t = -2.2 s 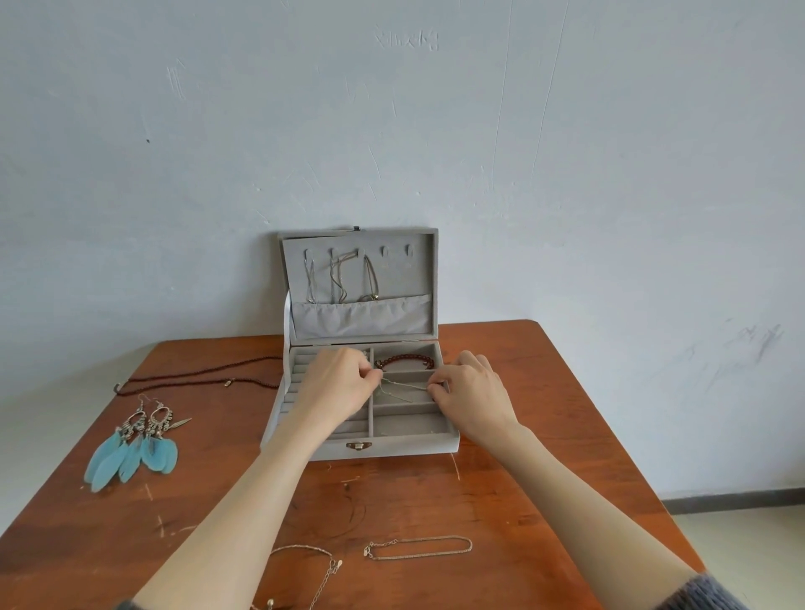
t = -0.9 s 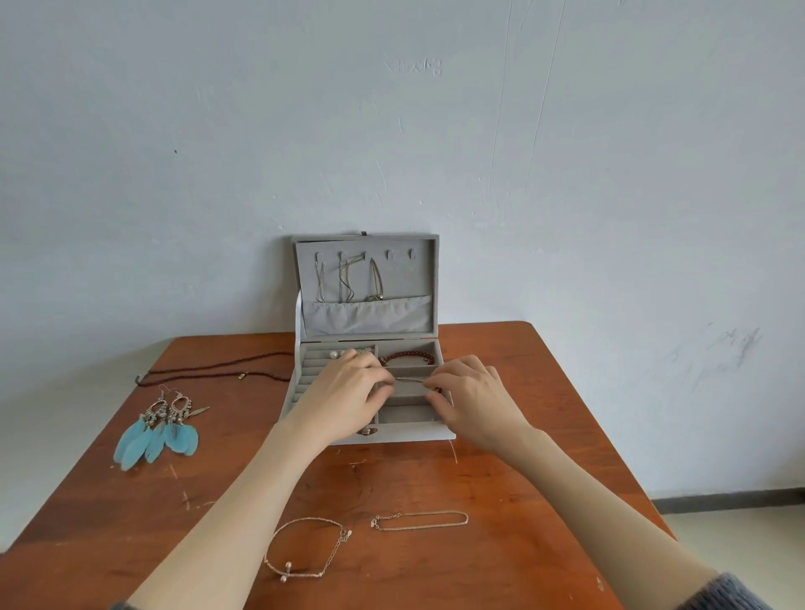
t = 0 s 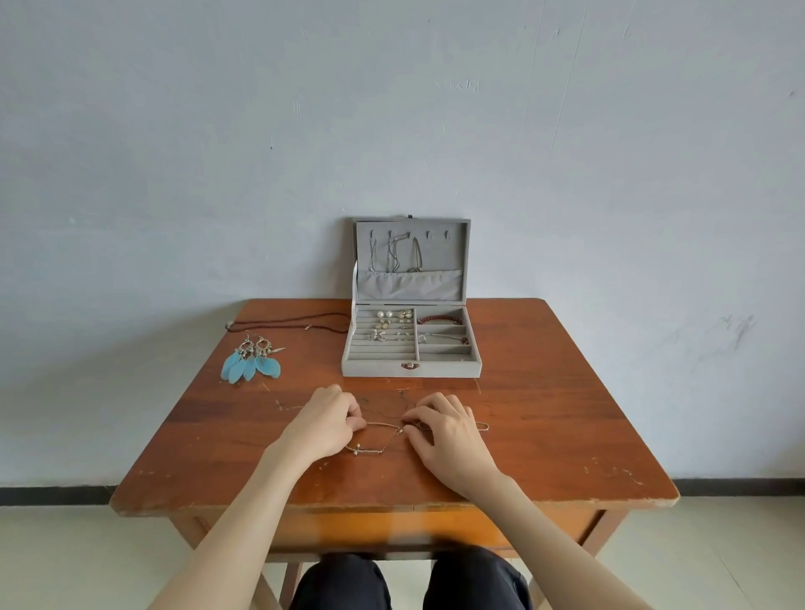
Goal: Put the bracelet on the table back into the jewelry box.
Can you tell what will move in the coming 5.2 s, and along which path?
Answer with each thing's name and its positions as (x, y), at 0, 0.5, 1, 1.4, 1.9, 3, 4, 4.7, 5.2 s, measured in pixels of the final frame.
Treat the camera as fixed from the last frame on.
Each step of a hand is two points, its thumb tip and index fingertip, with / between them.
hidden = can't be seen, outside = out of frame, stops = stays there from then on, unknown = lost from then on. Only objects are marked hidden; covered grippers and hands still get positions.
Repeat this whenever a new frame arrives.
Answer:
silver charm bracelet: (372, 438) (409, 398) (446, 356) (447, 352) (444, 357) stops
dark red beaded necklace: (289, 323) (289, 323) (289, 323) (289, 323) (289, 323) (289, 323) (306, 319) (347, 286) (496, 305)
left hand: (366, 415)/(362, 424) (405, 372)/(405, 376) (427, 345)/(427, 346) (426, 339)/(429, 342) (418, 350)/(426, 350) (397, 334)/(397, 332) (302, 311)/(304, 316) (352, 186)/(354, 193) (453, 289)/(462, 299)
right hand: (405, 421)/(401, 413) (419, 390)/(418, 401) (469, 348)/(471, 351) (470, 344)/(469, 350) (472, 348)/(464, 349) (440, 326)/(439, 325) (341, 319)/(337, 318) (339, 273)/(323, 283) (509, 297)/(507, 323)

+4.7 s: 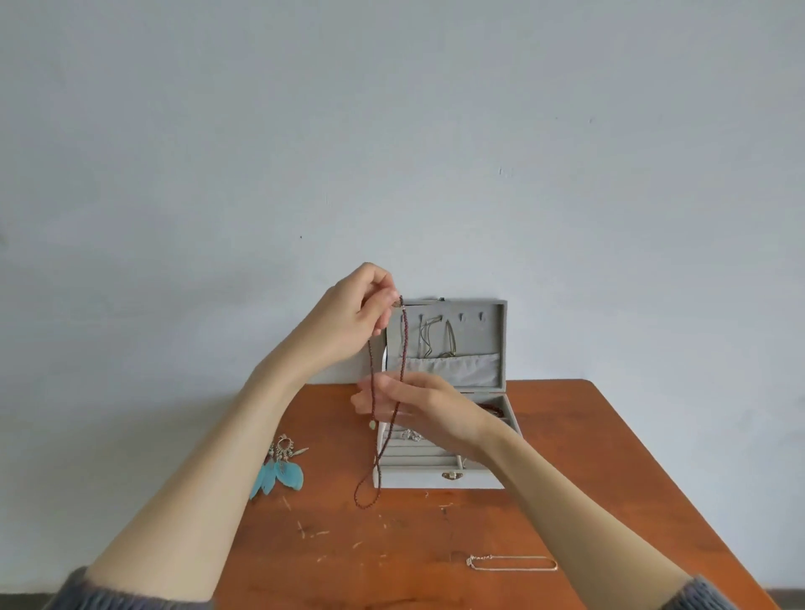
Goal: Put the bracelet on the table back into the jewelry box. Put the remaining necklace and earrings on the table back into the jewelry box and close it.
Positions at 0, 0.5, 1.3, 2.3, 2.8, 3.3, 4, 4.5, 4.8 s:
dark red beaded necklace: (386, 396) (563, 417) (602, 425) (613, 441) (617, 438) (606, 424) stops
left hand: (392, 287)/(395, 296) (506, 394)/(517, 405) (551, 373)/(548, 390) (603, 420)/(588, 396) (611, 417)/(593, 392) (583, 407)/(574, 377) (307, 461)/(307, 427) (269, 425)/(268, 407) (267, 425)/(273, 427)
right hand: (376, 379)/(357, 389) (575, 407)/(579, 440) (621, 435)/(613, 446) (627, 486)/(619, 447) (622, 487)/(617, 446) (623, 446)/(612, 412) (379, 458)/(373, 429) (289, 427)/(291, 423) (283, 431)/(283, 430)

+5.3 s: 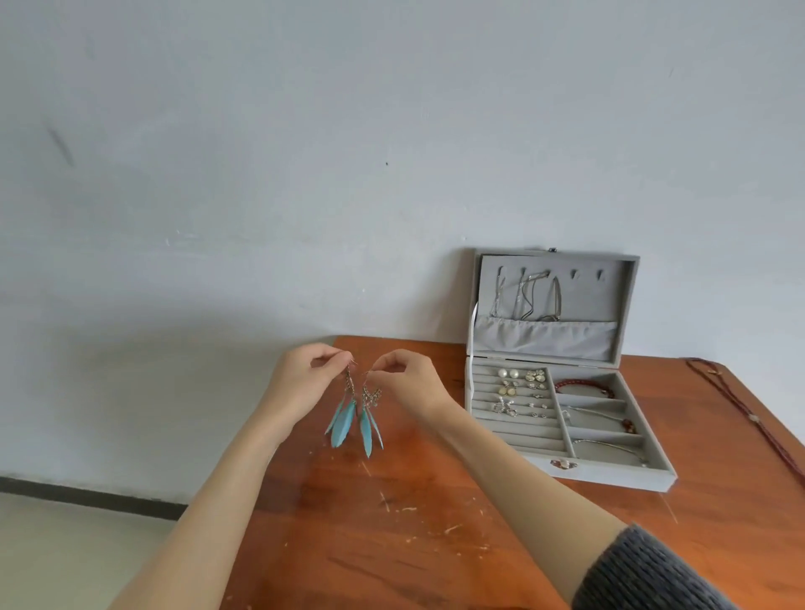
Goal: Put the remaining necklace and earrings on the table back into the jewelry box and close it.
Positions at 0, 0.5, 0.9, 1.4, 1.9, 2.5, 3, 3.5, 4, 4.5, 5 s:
blue feather earring: (343, 410) (521, 432) (620, 414) (606, 324) (612, 314) (623, 317) (621, 317) (701, 344) outside outside outside
blue feather earring: (369, 416) (570, 437) (689, 424) (661, 361) (656, 348) (655, 348) (655, 349) (779, 392) outside outside outside
left hand: (347, 351)/(356, 359) (502, 356)/(508, 366) (582, 344)/(597, 348) (572, 278)/(584, 281) (582, 264)/(601, 270) (597, 264)/(610, 273) (596, 265)/(606, 272) (683, 285)/(683, 293) outside outside outside
right hand: (369, 378)/(370, 376) (552, 378)/(543, 369) (652, 357)/(652, 353) (635, 308)/(630, 311) (620, 301)/(624, 304) (614, 302)/(617, 305) (621, 302)/(619, 305) (725, 327)/(721, 332) outside outside outside

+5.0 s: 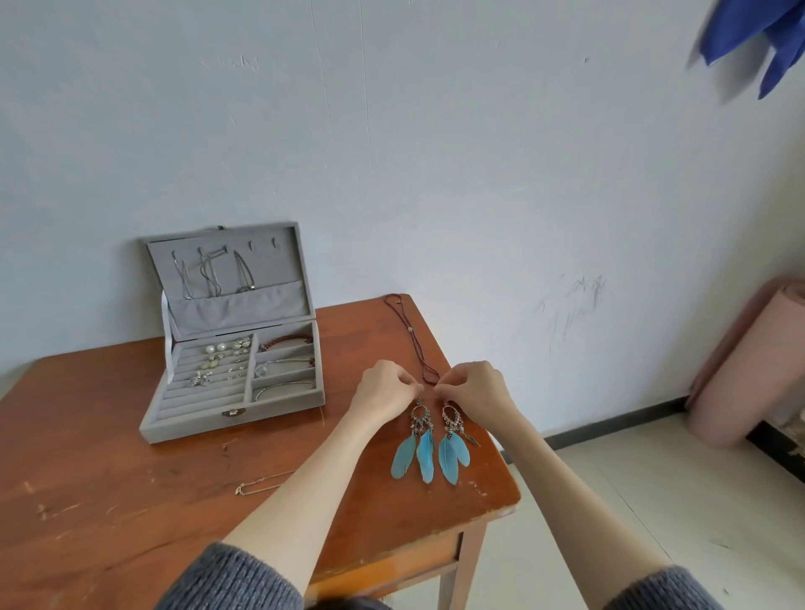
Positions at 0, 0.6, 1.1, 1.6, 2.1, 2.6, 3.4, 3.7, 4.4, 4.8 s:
thin silver chain: (265, 483) (265, 483) (252, 503) (276, 456) (386, 395) (395, 335) (398, 339) hidden hidden hidden
left hand: (422, 383)/(419, 387) (341, 405)/(353, 408) (267, 468)/(262, 471) (288, 410)/(288, 417) (369, 363)/(380, 377) (382, 324)/(386, 329) (399, 325)/(397, 330) (353, 309)/(356, 310) (192, 267)/(181, 228) (192, 258)/(185, 222)
right hand: (436, 386)/(434, 391) (371, 408)/(366, 407) (303, 460)/(310, 458) (332, 426)/(325, 441) (409, 398)/(407, 398) (423, 352)/(410, 352) (407, 350)/(407, 354) (378, 332)/(381, 327) (266, 247)/(269, 223) (265, 241)/(268, 221)

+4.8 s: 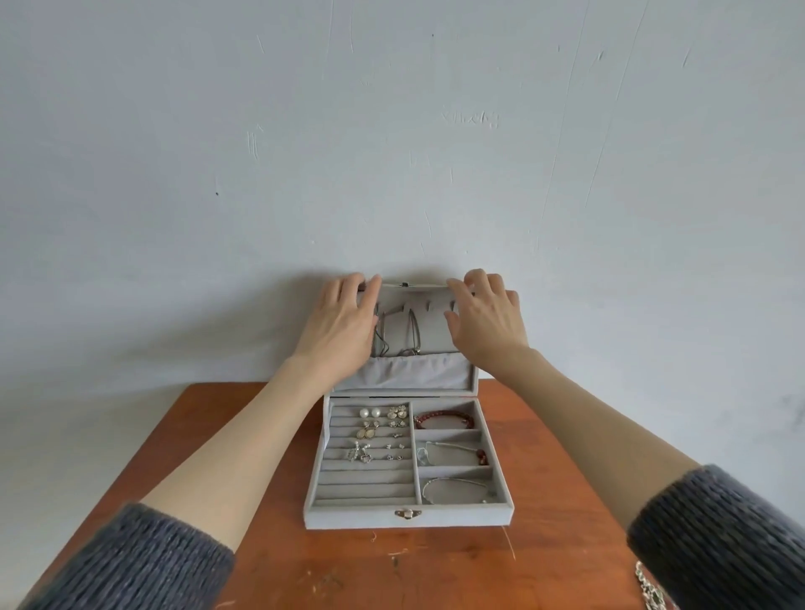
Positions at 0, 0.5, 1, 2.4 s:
gray jewelry box lid: (406, 338) (408, 374) (408, 439) (406, 425)
left hand: (371, 313)/(372, 274) (344, 369)/(384, 335) (340, 479)/(389, 446) (408, 494)/(400, 430)
right hand: (450, 305)/(451, 283) (462, 367)/(458, 345) (473, 479)/(460, 455) (431, 509)/(448, 435)

